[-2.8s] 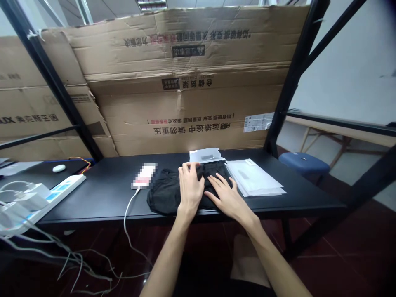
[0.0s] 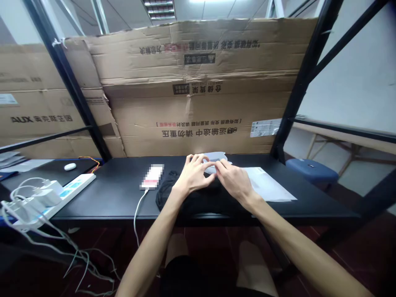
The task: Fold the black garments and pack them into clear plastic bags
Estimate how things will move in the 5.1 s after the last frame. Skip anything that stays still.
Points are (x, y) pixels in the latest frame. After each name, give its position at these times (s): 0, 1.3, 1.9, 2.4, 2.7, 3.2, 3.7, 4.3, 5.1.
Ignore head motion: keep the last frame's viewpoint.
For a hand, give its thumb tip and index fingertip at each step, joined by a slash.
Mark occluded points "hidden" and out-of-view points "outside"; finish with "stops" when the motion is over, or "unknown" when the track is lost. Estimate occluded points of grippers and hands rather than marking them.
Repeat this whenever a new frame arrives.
black garment: (210, 183) (209, 184) (209, 173) (209, 178) (212, 171) (210, 167) (209, 171) (207, 176) (207, 175)
frosted clear plastic bag: (213, 166) (202, 168) (198, 164) (206, 160) (198, 157) (197, 160) stops
left hand: (214, 173)/(216, 165) (199, 174)/(204, 171) (199, 172)/(203, 165) (196, 168)/(200, 159) (191, 166)/(194, 156) (196, 168)/(199, 163) (195, 164)/(197, 159) (199, 168)/(201, 160) (201, 169)/(204, 160)
right hand: (218, 169)/(215, 167) (210, 195)/(208, 183) (200, 169)/(215, 166) (210, 170)/(212, 168) (213, 166)/(212, 164) (211, 166)/(210, 163) unknown

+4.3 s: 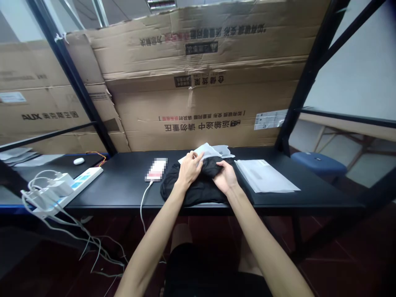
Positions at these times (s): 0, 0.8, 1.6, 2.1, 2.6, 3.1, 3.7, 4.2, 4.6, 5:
frosted clear plastic bag: (205, 153) (203, 154) (207, 159) (207, 164) (203, 165) (201, 166) (203, 164) (204, 167) (205, 167) (201, 166)
left hand: (202, 160)/(204, 152) (204, 161)/(207, 152) (212, 164)/(217, 157) (203, 180)/(206, 165) (194, 181)/(198, 181) (194, 181)/(197, 182) (194, 181)/(195, 183) (191, 182)/(193, 183) (192, 182)/(194, 183) (190, 178)/(191, 178)
right hand: (215, 162)/(211, 159) (211, 161)/(212, 161) (210, 162)/(212, 162) (215, 176)/(215, 173) (212, 174)/(206, 175) (213, 177)/(205, 175) (202, 178)/(200, 182) (224, 168)/(223, 172) (231, 165)/(231, 168) (217, 169)/(205, 161)

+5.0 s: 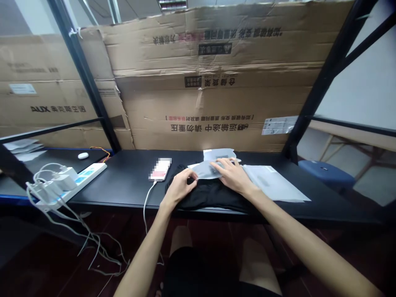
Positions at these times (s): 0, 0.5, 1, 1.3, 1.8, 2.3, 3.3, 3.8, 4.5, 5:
frosted clear plastic bag: (207, 169) (208, 155) (219, 148) (217, 151) (220, 150) stops
black garment: (212, 192) (212, 192) (212, 192) (212, 192) (212, 192) (219, 183) (221, 184) (225, 186) (226, 191) (225, 191)
left hand: (196, 180)/(197, 181) (192, 176)/(193, 161) (194, 180)/(200, 177) (195, 180)/(201, 177) (196, 180)/(201, 177) (199, 163)/(202, 162) (197, 166)/(203, 159) (195, 170)/(207, 167) (200, 176)/(208, 179) (200, 176)/(207, 178)
right hand: (223, 173)/(211, 164) (225, 158)/(212, 150) (226, 153)/(218, 143) (216, 158)/(221, 146) (224, 150)/(227, 144) (230, 168)/(232, 165) (237, 168)/(230, 163) (244, 173)/(236, 170) (234, 174)/(239, 182) (238, 171)/(238, 173)

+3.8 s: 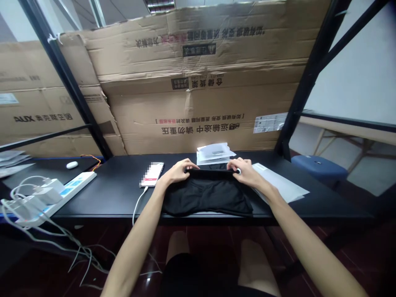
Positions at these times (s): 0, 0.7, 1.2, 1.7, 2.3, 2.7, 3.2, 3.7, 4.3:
black garment: (209, 192) (209, 197) (209, 196) (209, 196) (206, 196) (205, 196) (204, 183) (205, 178) (196, 179)
left hand: (186, 174)/(199, 170) (192, 180)/(200, 182) (191, 179)/(199, 181) (192, 176)/(199, 178) (177, 210)/(180, 205) (167, 205)/(172, 204) (172, 174)/(171, 176) (178, 169)/(175, 172) (165, 168)/(170, 168)
right hand: (236, 174)/(228, 171) (226, 176)/(231, 183) (230, 172)/(230, 174) (231, 168)/(231, 172) (235, 207)/(234, 204) (247, 209)/(246, 210) (241, 174)/(241, 175) (234, 168)/(236, 171) (201, 169)/(204, 158)

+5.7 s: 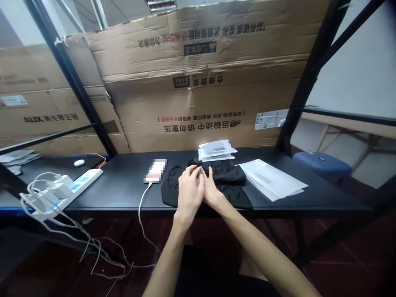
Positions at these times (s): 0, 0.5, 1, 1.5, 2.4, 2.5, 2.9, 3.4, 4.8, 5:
black garment: (213, 174) (214, 175) (210, 177) (208, 178) (207, 179) (207, 179) (205, 177) (216, 175) (222, 177) (222, 177)
left hand: (201, 175)/(204, 168) (210, 187)/(216, 182) (201, 179)/(207, 174) (200, 178)/(199, 169) (200, 181)/(203, 180) (199, 180)/(202, 180) (187, 174)/(190, 171) (205, 176)/(212, 164) (222, 191)/(230, 178) (221, 191)/(229, 179)
right hand: (190, 185)/(189, 169) (212, 186)/(217, 171) (208, 187)/(215, 172) (207, 187)/(217, 170) (208, 187)/(216, 172) (208, 187)/(216, 172) (214, 185)/(216, 172) (215, 185)/(218, 173) (235, 185)/(236, 169) (259, 178)/(259, 174)

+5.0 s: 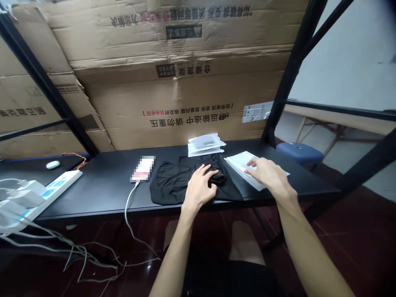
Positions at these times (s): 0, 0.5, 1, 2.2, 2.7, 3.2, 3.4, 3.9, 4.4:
black garment: (211, 171) (210, 171) (211, 170) (201, 175) (201, 175) (208, 179) (206, 178) (207, 167) (205, 163)
frosted clear plastic bag: (255, 168) (255, 168) (255, 165) (204, 161) (197, 152) (200, 163) (198, 163) (194, 161) (188, 148)
left hand: (211, 185)/(219, 172) (211, 185)/(219, 171) (211, 185)/(219, 171) (204, 161)/(206, 159) (189, 156)/(195, 152) (201, 168)/(208, 166) (199, 170)/(206, 165) (197, 169)/(202, 162) (183, 159)/(188, 148)
right hand: (246, 170)/(247, 165) (251, 173)/(251, 171) (254, 169)/(251, 173) (211, 164)/(210, 165) (210, 174)/(209, 176) (213, 184)/(214, 187) (212, 179)/(213, 184) (207, 160)/(205, 160) (212, 157)/(210, 155)

